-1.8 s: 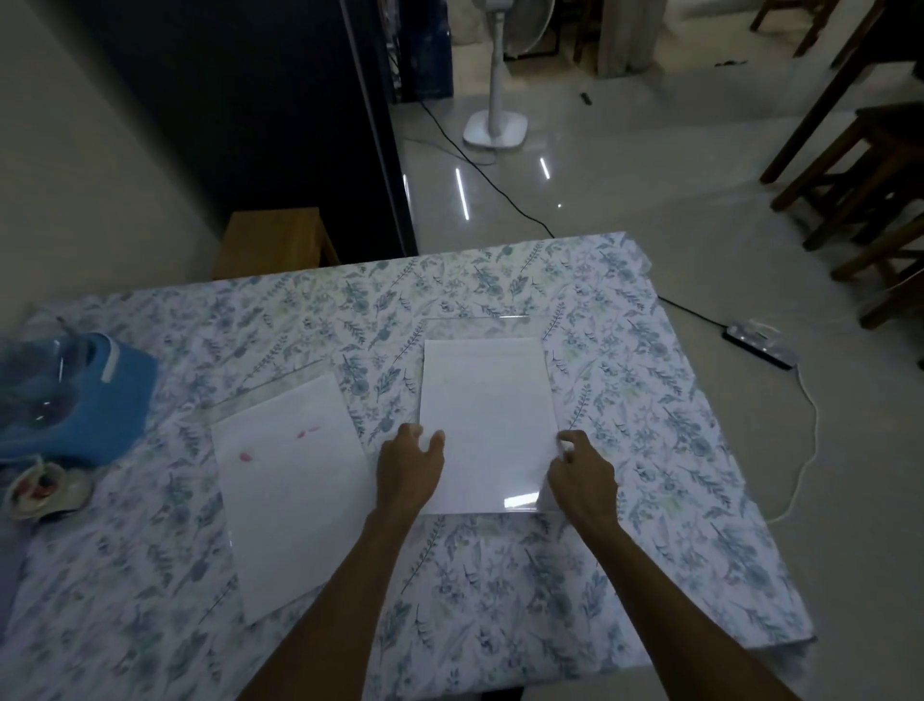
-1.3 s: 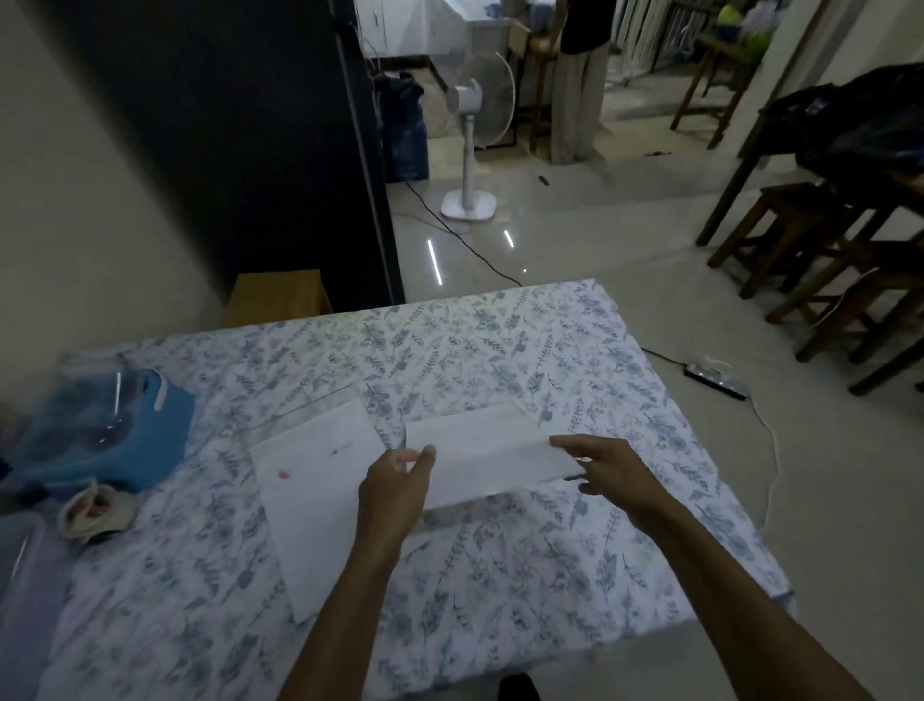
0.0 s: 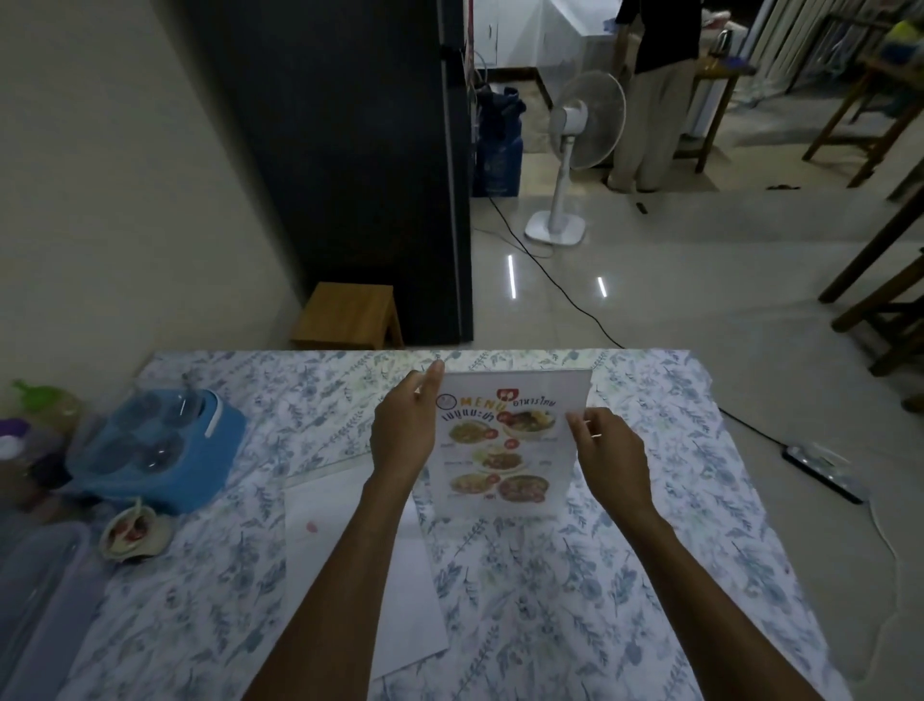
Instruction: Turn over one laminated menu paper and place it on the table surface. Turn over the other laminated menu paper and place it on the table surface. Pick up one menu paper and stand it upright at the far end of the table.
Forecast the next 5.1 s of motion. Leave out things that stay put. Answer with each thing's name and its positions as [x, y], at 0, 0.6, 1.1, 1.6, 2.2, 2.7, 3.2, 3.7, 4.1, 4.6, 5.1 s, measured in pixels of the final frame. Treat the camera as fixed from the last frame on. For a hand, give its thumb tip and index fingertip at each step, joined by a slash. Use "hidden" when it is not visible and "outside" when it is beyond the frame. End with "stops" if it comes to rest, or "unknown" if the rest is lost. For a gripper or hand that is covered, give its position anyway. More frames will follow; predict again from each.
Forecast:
laminated Thai food menu: [504, 447] [495, 450] [495, 450] [495, 450] [495, 450] [495, 450] [495, 450] [495, 450] [495, 450] [534, 415] [650, 310]
laminated Chinese food menu: [364, 564] [364, 564] [364, 564] [338, 552] [298, 489] [316, 472] stops
left hand: [439, 358]/[445, 397] [379, 439]/[381, 419] [295, 603]/[290, 583] [252, 593]/[252, 575] [188, 452]/[204, 449] [222, 440]/[233, 435] [223, 406]/[211, 376] [443, 493]/[434, 448] [477, 483]/[421, 440] [490, 436]/[457, 405] [613, 325]/[593, 306]
right hand: [573, 415]/[573, 420] [487, 527]/[505, 518] [401, 604]/[430, 595] [400, 581]/[419, 577] [364, 429]/[375, 428] [373, 399]/[382, 399] [404, 424]/[417, 413] [532, 492]/[534, 487] [562, 478]/[590, 457] [583, 438]/[587, 429] [698, 335]/[708, 330]

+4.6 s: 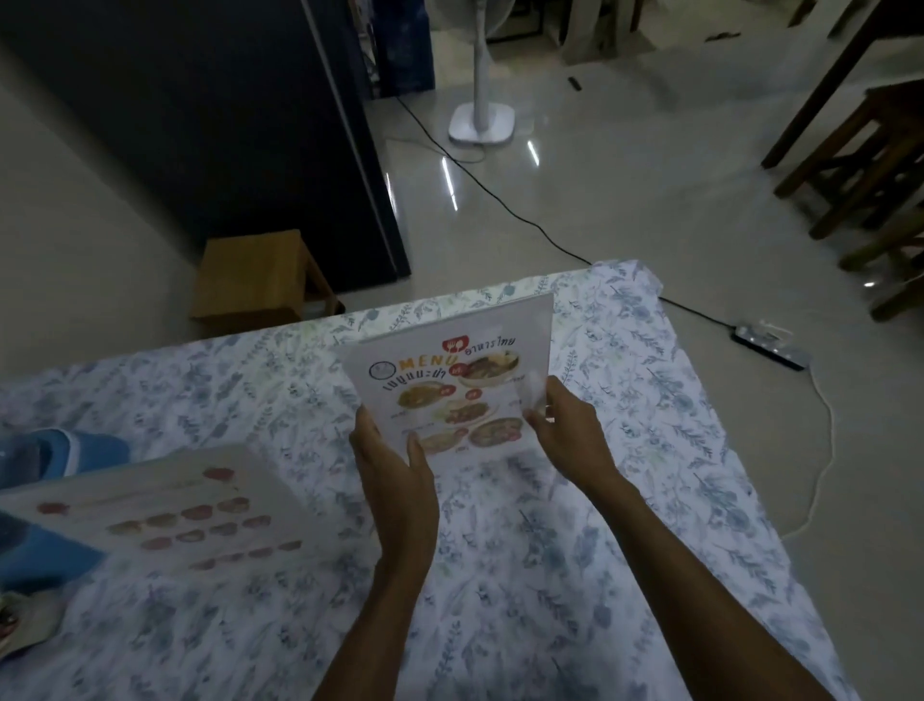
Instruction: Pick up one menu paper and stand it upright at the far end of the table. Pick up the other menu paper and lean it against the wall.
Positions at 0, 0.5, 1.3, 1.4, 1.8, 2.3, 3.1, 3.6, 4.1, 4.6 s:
laminated Thai food menu: [461, 393] [586, 230] [599, 214] [602, 216] [600, 224] [600, 224] [600, 224] [600, 224] [600, 224] hidden
laminated Chinese food menu: [188, 526] [188, 526] [188, 526] [188, 526] [188, 526] [188, 526] [188, 526] [222, 503] [186, 362] outside
left hand: [410, 431]/[362, 403] [543, 258]/[515, 238] [562, 237]/[542, 227] [563, 237]/[544, 226] [557, 259]/[526, 225] [456, 402]/[418, 360] [77, 675]/[49, 638] [152, 545]/[130, 535] [106, 382]/[98, 366] outside
right hand: [522, 407]/[527, 393] [644, 252]/[655, 242] [650, 241]/[659, 234] [652, 242]/[661, 233] [672, 256]/[679, 252] [502, 367]/[511, 354] [313, 575]/[333, 536] [329, 537]/[308, 531] [273, 417]/[271, 409] [75, 369]/[82, 365]

